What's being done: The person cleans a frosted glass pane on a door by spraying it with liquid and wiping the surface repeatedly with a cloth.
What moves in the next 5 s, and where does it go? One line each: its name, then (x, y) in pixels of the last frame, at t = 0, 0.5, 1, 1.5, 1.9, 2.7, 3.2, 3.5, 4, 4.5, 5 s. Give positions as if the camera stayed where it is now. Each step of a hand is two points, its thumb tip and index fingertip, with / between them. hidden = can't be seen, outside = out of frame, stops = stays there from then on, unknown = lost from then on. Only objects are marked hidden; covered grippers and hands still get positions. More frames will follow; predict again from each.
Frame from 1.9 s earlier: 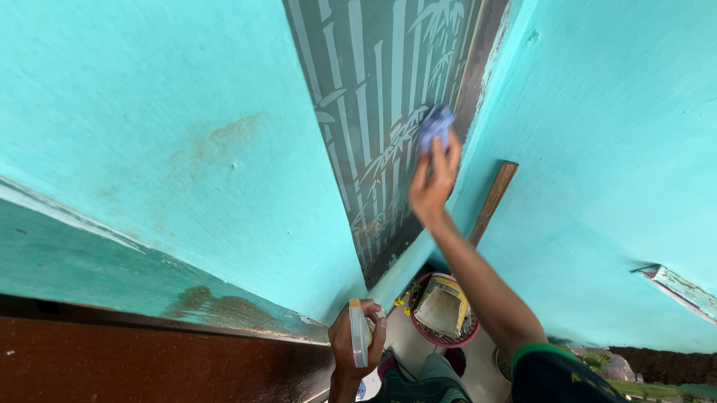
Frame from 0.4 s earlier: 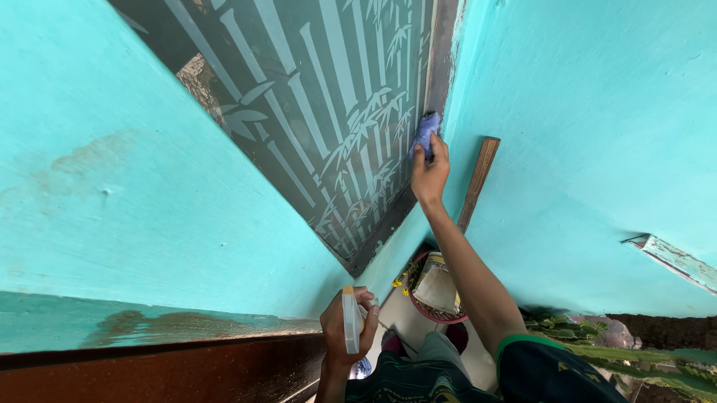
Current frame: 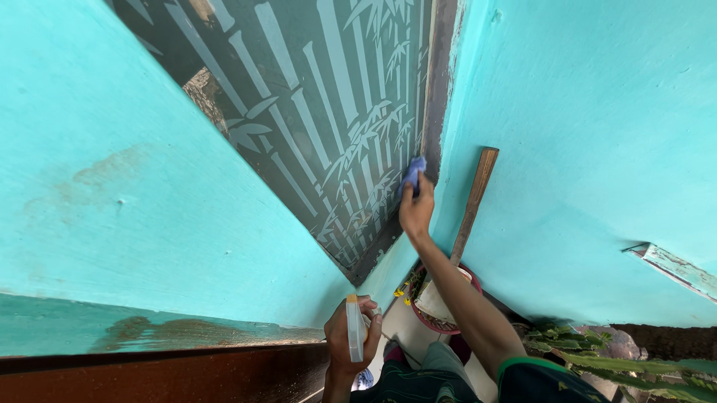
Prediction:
crumpled lavender cloth: (413, 175) (423, 132) (468, 210) (488, 271) (463, 225) (357, 244) (367, 227) (426, 151) (415, 148) (375, 212) (348, 259)
clear spray bottle with orange nozzle: (355, 329) (357, 326) (394, 277) (428, 237) (386, 286) (352, 327) (358, 317) (359, 313) (358, 311) (350, 314) (352, 315)
left hand: (377, 316)/(370, 301) (378, 311)/(372, 300) (412, 271)/(398, 269) (443, 230)/(428, 233) (399, 276)/(388, 277) (366, 309)/(359, 306) (372, 302)/(367, 296) (372, 298)/(367, 293) (370, 297)/(363, 292) (360, 297)/(353, 294) (363, 298)/(356, 294)
right hand: (409, 183)/(419, 171) (416, 143)/(426, 126) (461, 222)/(468, 207) (481, 283)/(489, 270) (459, 238)/(464, 224) (363, 250)/(357, 241) (375, 236)/(374, 220) (419, 162)/(427, 150) (409, 158)/(416, 146) (380, 220)/(379, 209) (359, 261)/(351, 254)

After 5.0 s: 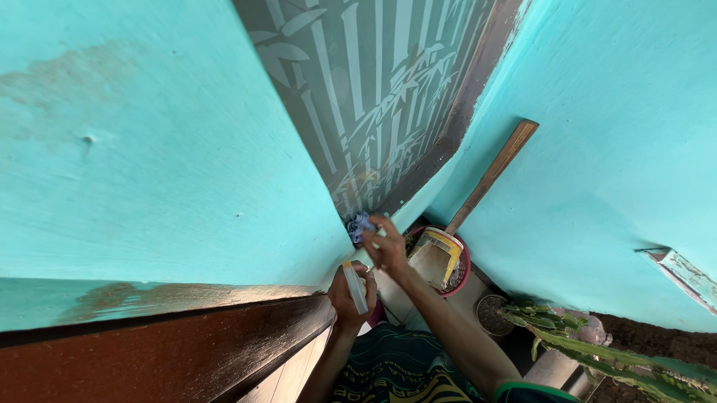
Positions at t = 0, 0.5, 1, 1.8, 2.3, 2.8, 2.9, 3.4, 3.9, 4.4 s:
crumpled lavender cloth: (358, 227) (389, 207) (363, 223) (366, 235) (397, 205) (467, 122) (455, 146) (461, 138) (469, 115) (469, 92)
clear spray bottle with orange nozzle: (355, 288) (355, 288) (352, 287) (355, 286) (374, 282) (374, 278) (375, 278) (380, 279) (377, 282) (362, 284)
left hand: (369, 272)/(363, 267) (368, 271)/(362, 267) (366, 270)/(360, 265) (371, 271)/(365, 266) (392, 267)/(385, 263) (394, 264)/(387, 259) (393, 264)/(386, 258) (398, 266)/(391, 259) (398, 270)/(391, 264) (383, 271)/(375, 265)
right hand: (369, 231)/(363, 223) (382, 214)/(385, 205) (364, 238)/(364, 226) (369, 243)/(369, 230) (394, 204)/(402, 201) (463, 120)/(471, 110) (456, 138)/(452, 137) (457, 141)/(457, 131) (463, 125)/(471, 109) (462, 110)/(474, 90)

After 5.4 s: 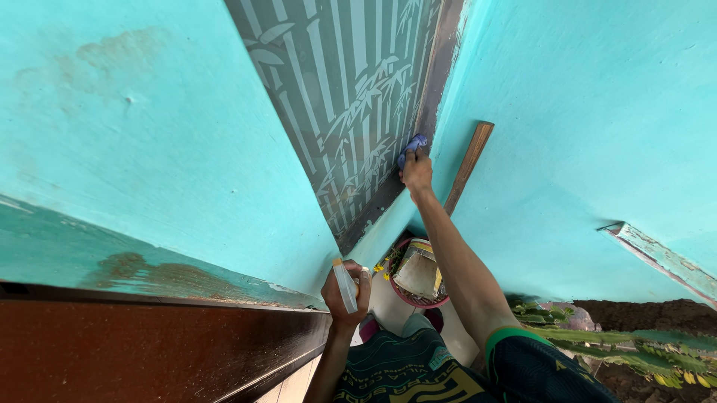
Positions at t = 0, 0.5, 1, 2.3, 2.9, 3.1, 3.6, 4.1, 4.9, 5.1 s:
crumpled lavender cloth: (412, 149) (399, 164) (398, 147) (427, 90) (420, 130) (422, 136) (375, 203) (422, 136) (347, 225) (420, 131)
clear spray bottle with orange nozzle: (345, 287) (345, 297) (344, 298) (349, 295) (347, 291) (343, 291) (342, 293) (336, 302) (345, 298) (346, 303)
left hand: (364, 272)/(356, 267) (362, 280)/(355, 276) (359, 281)/(354, 277) (362, 279)/(357, 273) (361, 275)/(355, 271) (356, 276)/(351, 272) (357, 276)/(351, 272) (350, 285)/(342, 279) (359, 282)/(353, 276) (359, 284)/(353, 278)
right hand: (410, 149)/(404, 153) (394, 168)/(405, 158) (396, 159)/(397, 145) (425, 114)/(431, 95) (417, 134)/(422, 124) (417, 147)/(424, 140) (368, 208)/(373, 204) (418, 140)/(427, 135) (348, 235)/(344, 228) (410, 141)/(417, 132)

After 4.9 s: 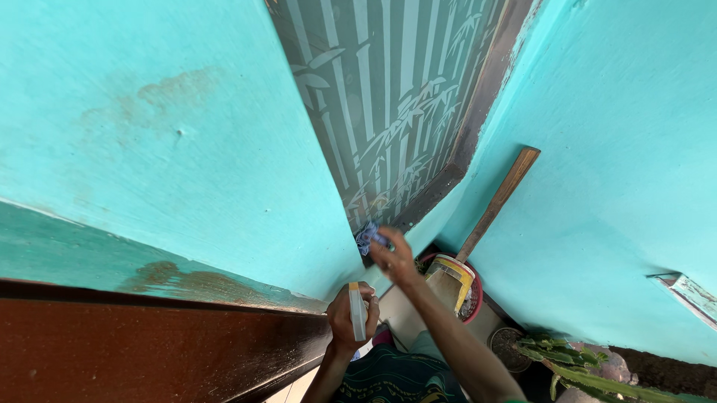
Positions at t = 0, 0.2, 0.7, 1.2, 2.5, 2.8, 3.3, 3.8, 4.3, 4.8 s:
crumpled lavender cloth: (370, 237) (456, 153) (422, 189) (381, 235) (426, 191) (491, 85) (484, 106) (499, 77) (488, 89) (371, 203)
clear spray bottle with orange nozzle: (357, 312) (358, 317) (371, 314) (392, 299) (406, 298) (407, 302) (409, 300) (413, 302) (415, 312) (394, 317)
left hand: (374, 298)/(369, 291) (373, 300)/(368, 293) (387, 295)/(381, 288) (404, 281)/(399, 273) (414, 280)/(410, 272) (416, 282)/(412, 275) (419, 280)/(414, 274) (423, 283)/(417, 276) (423, 293)/(416, 286) (403, 296)/(395, 292)
right hand: (369, 247)/(366, 240) (445, 162)/(453, 153) (419, 197)/(425, 183) (377, 242)/(385, 226) (429, 192)/(434, 177) (484, 98)/(495, 79) (473, 119)/(488, 104) (487, 89)/(500, 73) (478, 102)/(487, 87) (364, 212)/(359, 205)

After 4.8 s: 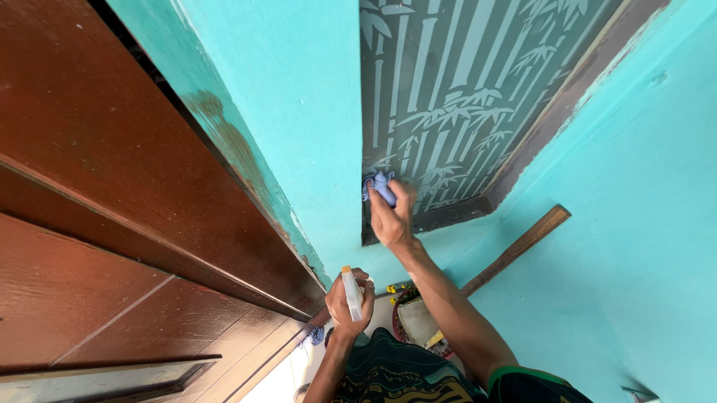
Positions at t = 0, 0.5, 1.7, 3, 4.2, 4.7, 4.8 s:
crumpled lavender cloth: (379, 187) (386, 224) (379, 162) (431, 208) (499, 183) (522, 150) (496, 162)
clear spray bottle with orange nozzle: (352, 294) (367, 288) (372, 299) (393, 298) (390, 299) (383, 306) (371, 306)
left hand: (369, 282)/(364, 275) (382, 281)/(378, 271) (388, 286)/(384, 278) (407, 289)/(407, 278) (405, 294)/(403, 282) (400, 299)/(396, 289) (388, 299)/(384, 291)
right hand: (369, 193)/(367, 183) (395, 231)/(386, 225) (374, 171)/(375, 170) (435, 208)/(431, 204) (495, 180)/(511, 173) (510, 157)/(528, 142) (481, 172)/(500, 157)

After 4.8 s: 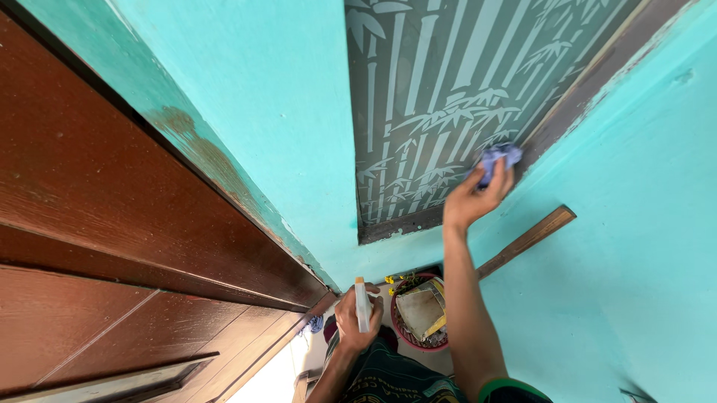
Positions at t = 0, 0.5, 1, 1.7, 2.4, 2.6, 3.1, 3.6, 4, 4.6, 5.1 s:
crumpled lavender cloth: (497, 160) (377, 151) (383, 173) (376, 171) (439, 205) (374, 221) (382, 221) (439, 214) (501, 194) (511, 180) (536, 153)
clear spray bottle with orange nozzle: (362, 306) (348, 295) (353, 296) (358, 292) (361, 297) (357, 297) (377, 294) (391, 301) (374, 299) stops
left hand: (379, 298)/(375, 290) (364, 287)/(360, 278) (368, 291)/(364, 281) (374, 287)/(370, 276) (377, 287)/(374, 279) (375, 287)/(371, 277) (396, 286)/(392, 278) (409, 296)/(408, 286) (392, 293)/(389, 283) (395, 288)/(393, 278) (396, 289)/(394, 281)
right hand: (481, 170)/(502, 155) (378, 166)/(375, 158) (385, 181)/(383, 176) (372, 180)/(370, 173) (428, 207)/(441, 200) (377, 231)/(377, 222) (382, 233)/(382, 223) (424, 215)/(447, 207) (498, 191)/(511, 191) (506, 179)/(527, 172) (522, 155)/(543, 143)

